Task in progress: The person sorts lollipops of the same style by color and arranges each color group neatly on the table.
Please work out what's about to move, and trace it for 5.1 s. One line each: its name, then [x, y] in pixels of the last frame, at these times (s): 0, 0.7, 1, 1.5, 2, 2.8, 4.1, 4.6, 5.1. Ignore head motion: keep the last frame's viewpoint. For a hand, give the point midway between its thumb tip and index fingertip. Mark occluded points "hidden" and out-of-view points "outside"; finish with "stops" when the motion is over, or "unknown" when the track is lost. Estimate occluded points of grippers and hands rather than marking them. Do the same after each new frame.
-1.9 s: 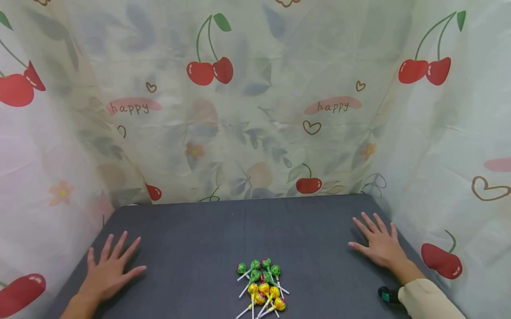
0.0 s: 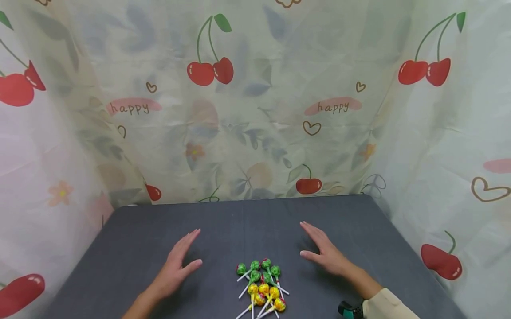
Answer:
green lollipop: [243, 270] [243, 270] [243, 270] [243, 270] [242, 270] [223, 251] [216, 239] stops
green lollipop: [252, 269] [252, 269] [252, 269] [252, 269] [250, 269] [250, 270] [250, 266] [248, 254] [243, 238]
left hand: [203, 241] [232, 250] [240, 252] [244, 259] [244, 263] [225, 241] [220, 230] stops
right hand: [299, 234] [272, 240] [262, 245] [254, 255] [253, 260] [252, 261] [251, 260] [250, 248] [242, 230]

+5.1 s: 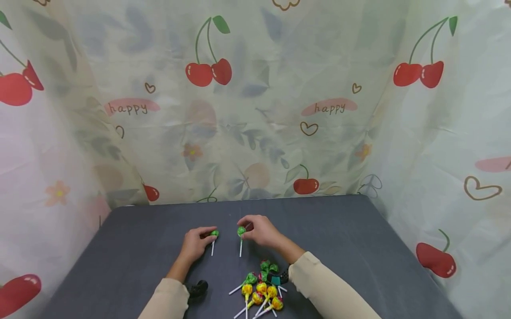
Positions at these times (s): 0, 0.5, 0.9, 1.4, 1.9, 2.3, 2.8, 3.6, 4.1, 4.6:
green lollipop: [241, 237] [235, 236] [227, 239] [223, 240] [222, 239] [222, 238] [223, 238] [224, 239] [228, 239] [231, 239]
right hand: [240, 229] [234, 228] [228, 229] [224, 230] [223, 230] [224, 228] [224, 230] [222, 229] [227, 230] [230, 230]

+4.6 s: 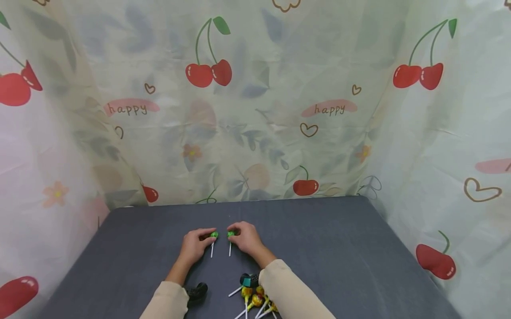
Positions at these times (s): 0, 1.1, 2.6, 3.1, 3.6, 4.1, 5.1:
green lollipop: hidden hidden [266, 268] [266, 268] [266, 268] [267, 270] [256, 245]
right hand: [230, 231] [226, 232] [232, 224] [242, 233] [258, 255] [262, 264] [254, 236]

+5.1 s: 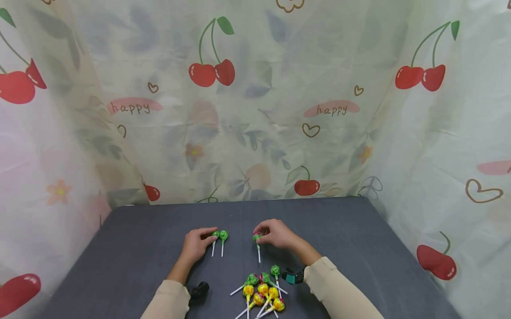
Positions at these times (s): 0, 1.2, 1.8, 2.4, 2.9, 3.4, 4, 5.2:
green lollipop: [258, 245] [233, 240] stops
right hand: [255, 235] [233, 232] [233, 231] [234, 230] [240, 228] [248, 229] [265, 245] [273, 260]

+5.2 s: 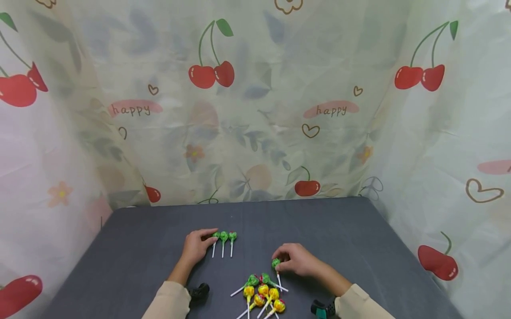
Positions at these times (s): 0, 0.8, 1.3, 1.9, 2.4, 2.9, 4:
green lollipop: [277, 270] [261, 241] [251, 238] [243, 241] stops
right hand: [273, 261] [259, 232] [250, 229] [243, 232] [241, 232] [240, 232] [246, 237]

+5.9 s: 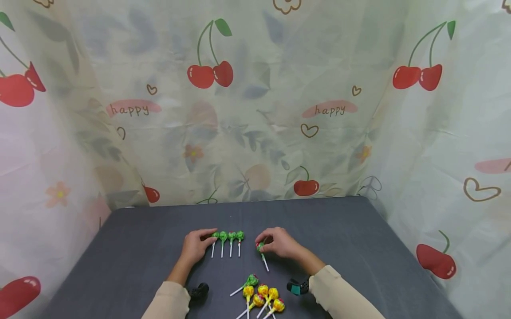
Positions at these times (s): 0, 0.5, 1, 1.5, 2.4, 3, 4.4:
green lollipop: [263, 253] [254, 244] [248, 242] stops
right hand: [258, 243] [253, 233] [248, 232] [247, 231] [247, 229] [241, 229] [243, 227]

